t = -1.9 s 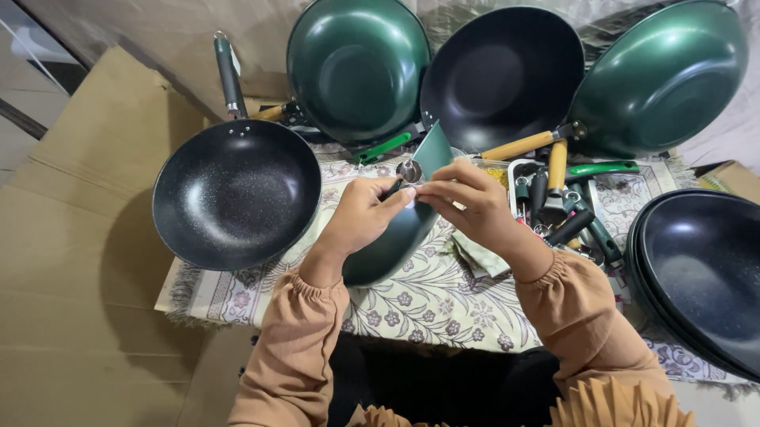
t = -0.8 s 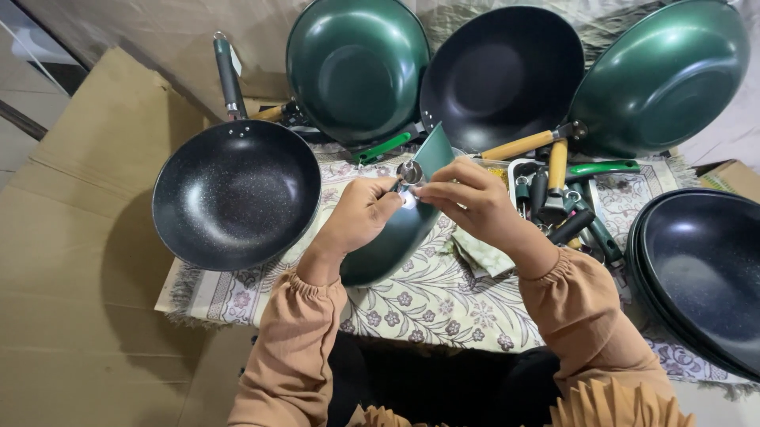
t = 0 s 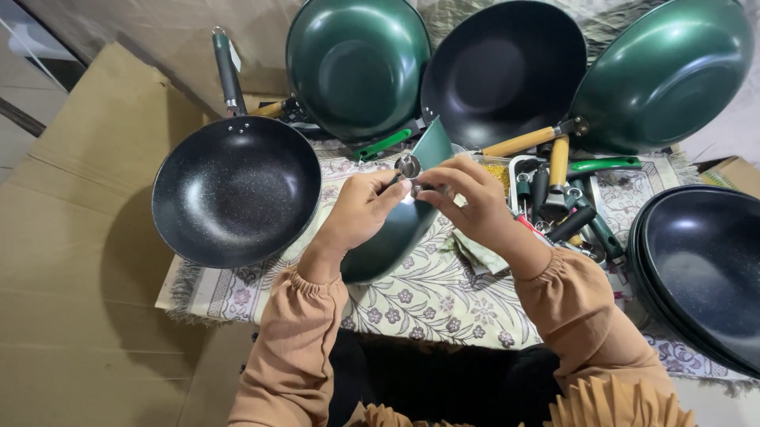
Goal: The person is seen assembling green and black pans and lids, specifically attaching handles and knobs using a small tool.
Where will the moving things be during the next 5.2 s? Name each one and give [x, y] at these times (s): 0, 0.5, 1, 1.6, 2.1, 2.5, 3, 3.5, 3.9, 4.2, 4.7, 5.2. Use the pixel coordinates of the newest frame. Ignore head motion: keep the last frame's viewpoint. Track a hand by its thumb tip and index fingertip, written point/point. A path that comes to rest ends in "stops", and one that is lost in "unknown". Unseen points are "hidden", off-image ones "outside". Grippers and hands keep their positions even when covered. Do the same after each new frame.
green wok with black interior and metal handle bracket: [397, 221] [392, 221] [397, 226] [432, 239] [455, 238] [450, 242] [413, 249] [408, 241] stops
left hand: [405, 181]/[399, 207] [411, 184]/[406, 207] [411, 185]/[412, 201] [465, 219]/[467, 197] [515, 248]/[512, 230] [458, 192]/[470, 162] [428, 194]/[435, 167] [419, 178]/[433, 160] [428, 157]/[433, 157] [431, 159]/[430, 160] [428, 164]/[427, 161] [427, 167]/[426, 162]
right hand: [421, 188]/[418, 179] [419, 190]/[416, 186] [419, 192]/[420, 187] [462, 206]/[470, 179] [510, 216]/[517, 190] [496, 195]/[493, 188] [473, 212]/[480, 215] [490, 188]/[501, 194] [441, 156]/[438, 156] [444, 160]/[445, 165] stops

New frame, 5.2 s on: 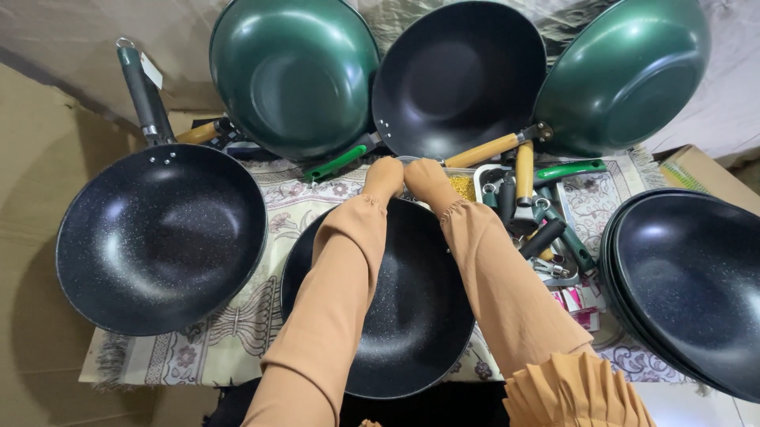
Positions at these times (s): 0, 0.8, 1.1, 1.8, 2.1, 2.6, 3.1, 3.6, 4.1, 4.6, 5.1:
small silver screw: hidden hidden hidden [438, 205] [435, 231] [439, 238] [450, 234] [456, 237] [457, 246] stops
left hand: [398, 183]/[396, 177] [398, 181]/[396, 178] [401, 172]/[402, 172] [437, 211]/[440, 200] [432, 232]/[430, 228] [437, 240]/[436, 242] [450, 237]/[449, 237] [453, 240]/[455, 234] [455, 249]/[454, 244] stops
right hand: [411, 176]/[415, 181] [411, 177]/[413, 182] [410, 179]/[411, 177] [440, 204]/[435, 188] [436, 223]/[436, 221] [441, 239]/[443, 237] [451, 235]/[457, 236] [456, 237]/[460, 237] [470, 249]/[468, 241] [472, 257]/[468, 250] [471, 258]/[469, 250]

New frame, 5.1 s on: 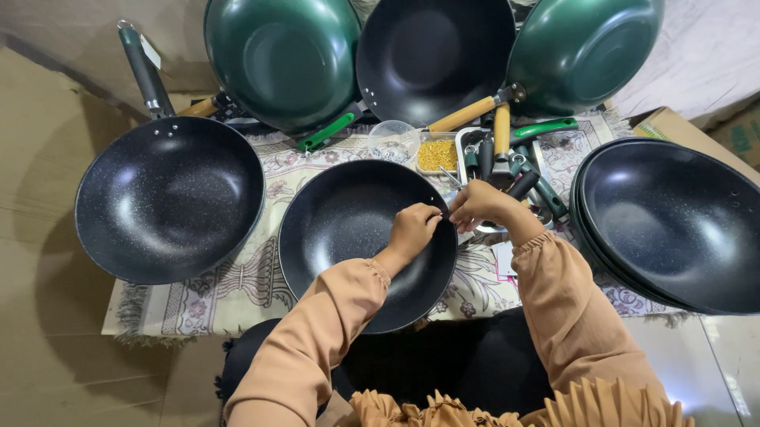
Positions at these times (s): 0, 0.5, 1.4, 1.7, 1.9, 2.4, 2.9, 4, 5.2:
right hand: [451, 221]/[449, 215] [450, 222]/[447, 216] [449, 220]/[441, 215] [448, 220]/[441, 215] [447, 220]/[441, 216] [448, 220]/[440, 215] [448, 220]/[441, 215] [449, 220]/[443, 216] [438, 208]/[450, 218]

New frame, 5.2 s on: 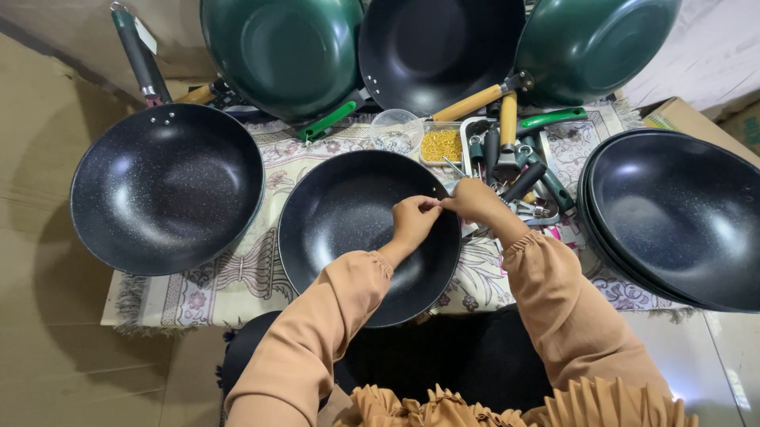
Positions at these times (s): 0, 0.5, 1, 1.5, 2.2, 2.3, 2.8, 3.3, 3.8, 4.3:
left hand: [437, 208]/[439, 202] [434, 202]/[436, 198] [378, 148]/[381, 145] [388, 140]/[387, 144] stops
right hand: [442, 201]/[454, 212] [451, 195]/[459, 207] [426, 142]/[423, 138] [404, 145]/[403, 148] [399, 151]/[403, 149] [399, 147]/[400, 146] [405, 135]/[405, 138] stops

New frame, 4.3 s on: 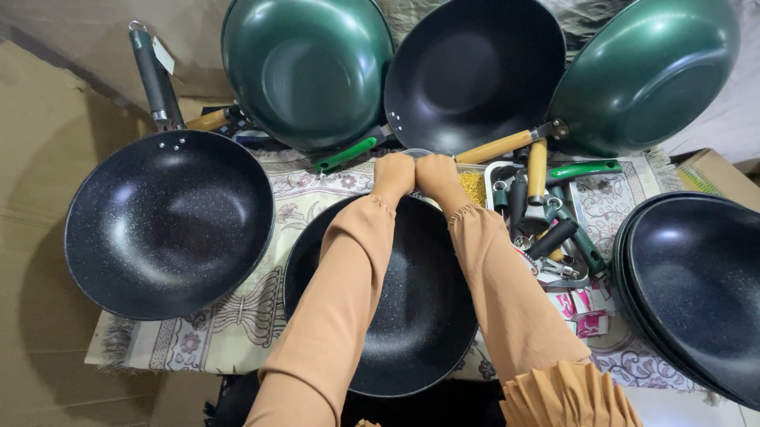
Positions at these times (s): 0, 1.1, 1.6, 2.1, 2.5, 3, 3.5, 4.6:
green wok with black interior and metal handle bracket: [381, 295] [381, 295] [396, 301] [379, 304] [392, 292] [402, 299] [398, 294] [396, 297]
left hand: [406, 168]/[406, 173] [477, 268]/[468, 249] [492, 298]/[469, 260] [473, 264]/[451, 244] [454, 258]/[449, 233] [459, 275]/[458, 246] [449, 274]/[449, 243] [450, 279]/[454, 252]
right hand: [420, 171]/[424, 174] [497, 257]/[495, 251] [488, 269]/[483, 257] [467, 255]/[459, 239] [471, 234]/[473, 218] [458, 244]/[473, 241] [459, 254]/[466, 249] [463, 255]/[466, 252]

